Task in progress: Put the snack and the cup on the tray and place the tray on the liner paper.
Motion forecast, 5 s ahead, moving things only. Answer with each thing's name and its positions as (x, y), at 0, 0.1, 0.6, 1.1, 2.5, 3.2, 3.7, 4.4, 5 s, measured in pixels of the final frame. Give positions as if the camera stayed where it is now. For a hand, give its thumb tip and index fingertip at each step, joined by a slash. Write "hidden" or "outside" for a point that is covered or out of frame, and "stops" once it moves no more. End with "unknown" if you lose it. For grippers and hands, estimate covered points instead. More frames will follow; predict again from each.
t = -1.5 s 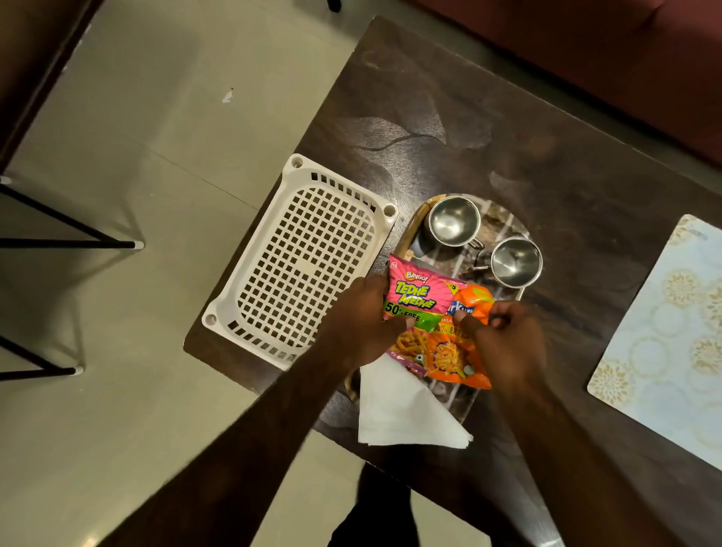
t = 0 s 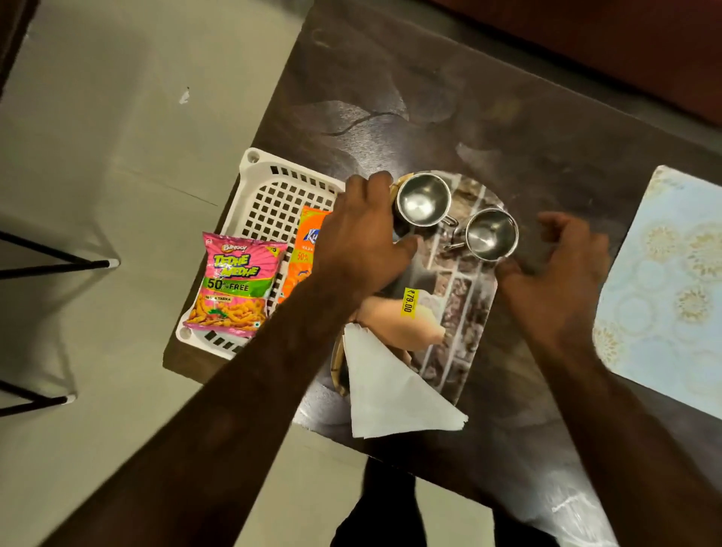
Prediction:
pink Tedhe Medhe snack packet: (236, 284) (236, 284) (236, 284) (236, 284) (236, 284) (236, 284) (236, 284) (250, 290) (364, 294)
orange Kurkure snack packet: (305, 250) (305, 250) (305, 250) (305, 250) (305, 250) (305, 250) (305, 250) (336, 269) (464, 312)
steel cup: (491, 236) (491, 236) (491, 223) stops
folded white napkin: (391, 392) (391, 392) (391, 392) (391, 392) (375, 367) (383, 377) (391, 383) stops
left hand: (418, 242)/(389, 185) (437, 239)/(399, 180) (409, 228)/(436, 167) (402, 226)/(442, 166) (377, 413)/(370, 409) (378, 420)/(371, 416) (221, 263)/(197, 256) (265, 288)/(225, 263) (374, 300)/(343, 261)
right hand: (498, 262)/(536, 221) (484, 263)/(536, 217) (475, 243)/(497, 190) (477, 242)/(489, 186) (399, 360)/(382, 339) (400, 372)/(389, 344) (337, 269)/(367, 257) (338, 283)/(340, 265) (469, 325)/(474, 309)

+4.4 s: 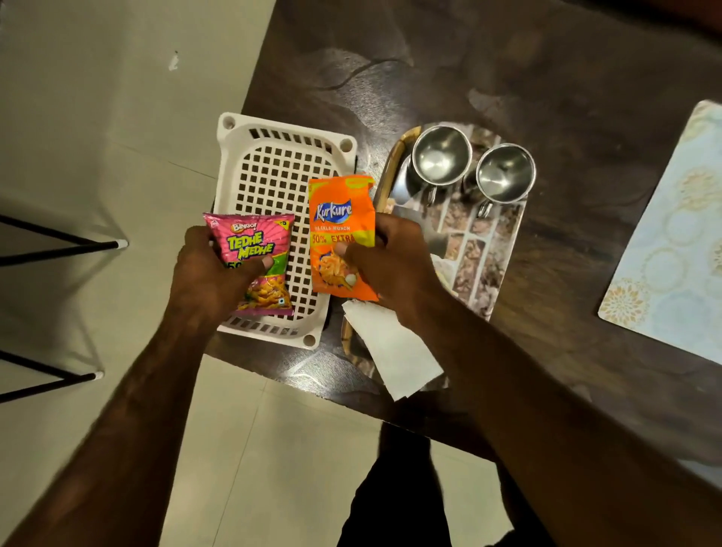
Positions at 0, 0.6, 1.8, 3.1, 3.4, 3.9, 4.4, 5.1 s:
pink Tedhe Medhe snack packet: (255, 262) (372, 260) (411, 252) stops
orange Kurkure snack packet: (342, 237) (477, 276) (594, 283) stops
patterned serving tray: (440, 254) (440, 254) (440, 254) (467, 283) (553, 291) outside outside outside
left hand: (270, 260)/(226, 235) (383, 266)/(348, 227) (366, 290)/(350, 284) (399, 396)/(373, 369) (447, 372)/(424, 333) (706, 275)/(684, 245) outside outside/(702, 193)
right hand: (344, 250)/(346, 231) (484, 288)/(489, 271) (524, 250)/(546, 216) (565, 143)/(554, 180) (710, 179)/(677, 211) outside outside outside

